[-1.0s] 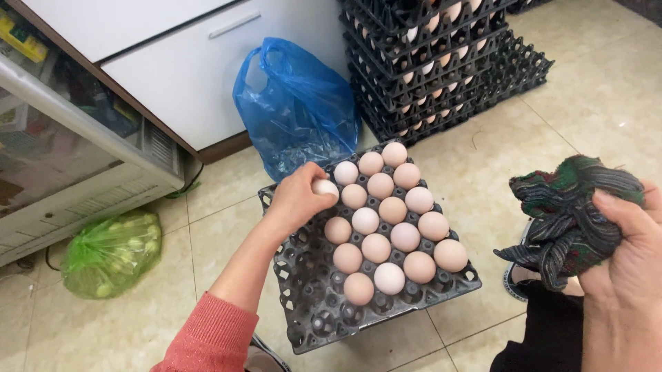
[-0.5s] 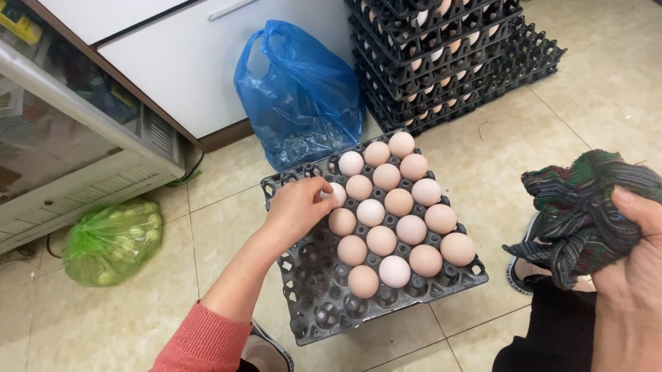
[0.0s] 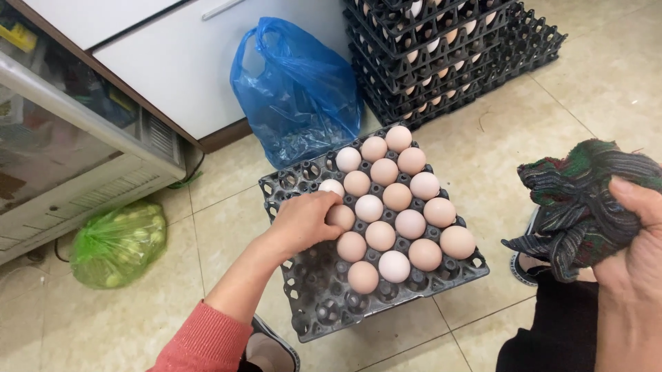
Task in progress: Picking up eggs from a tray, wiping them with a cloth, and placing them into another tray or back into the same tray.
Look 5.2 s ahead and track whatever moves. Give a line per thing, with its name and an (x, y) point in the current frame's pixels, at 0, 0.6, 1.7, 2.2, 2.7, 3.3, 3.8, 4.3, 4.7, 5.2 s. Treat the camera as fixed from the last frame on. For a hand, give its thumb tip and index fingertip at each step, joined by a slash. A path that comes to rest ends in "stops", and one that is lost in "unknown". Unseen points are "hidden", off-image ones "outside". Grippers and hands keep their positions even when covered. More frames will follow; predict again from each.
dark striped cloth: (581, 207) (540, 218) (522, 225) (528, 227) (520, 227) (524, 232) (526, 234) (517, 230) (522, 230) (530, 231)
light brown egg: (340, 217) (363, 221) (341, 215) stops
pale beige egg: (357, 183) (357, 183) (357, 183) (358, 183) (344, 167) (361, 183) stops
white egg: (369, 208) (369, 208) (369, 208) (369, 208) (369, 208) (369, 208) (368, 200) (369, 205) (370, 194) (375, 208)
left hand: (335, 231)/(337, 208) (369, 245)/(358, 205) (347, 224)/(338, 200) (356, 193)/(357, 172) (329, 176)/(342, 157) (354, 185)/(359, 165) (367, 213)/(361, 195) (349, 181)/(375, 183) (368, 196)/(365, 180) (335, 204)/(336, 187)
right hand: (617, 189)/(612, 157) (595, 182)/(567, 168) (559, 194)/(552, 182) (565, 195)/(558, 182) (555, 194)/(547, 184) (557, 202)/(545, 189) (559, 203)/(551, 190) (546, 198)/(539, 186) (550, 201)/(542, 188) (564, 204)/(558, 189)

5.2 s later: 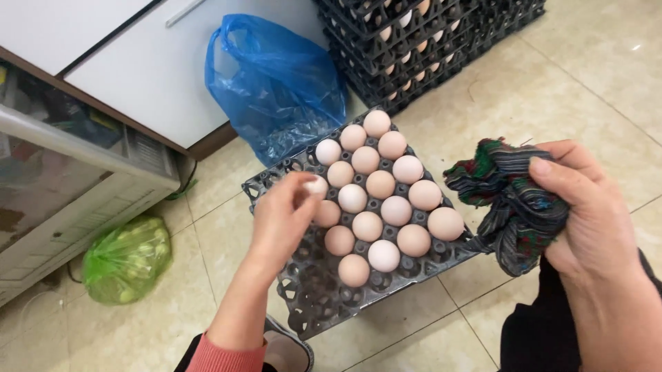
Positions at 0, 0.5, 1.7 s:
left hand: (315, 199)/(314, 182) (353, 242)/(334, 229) (369, 287)/(353, 251)

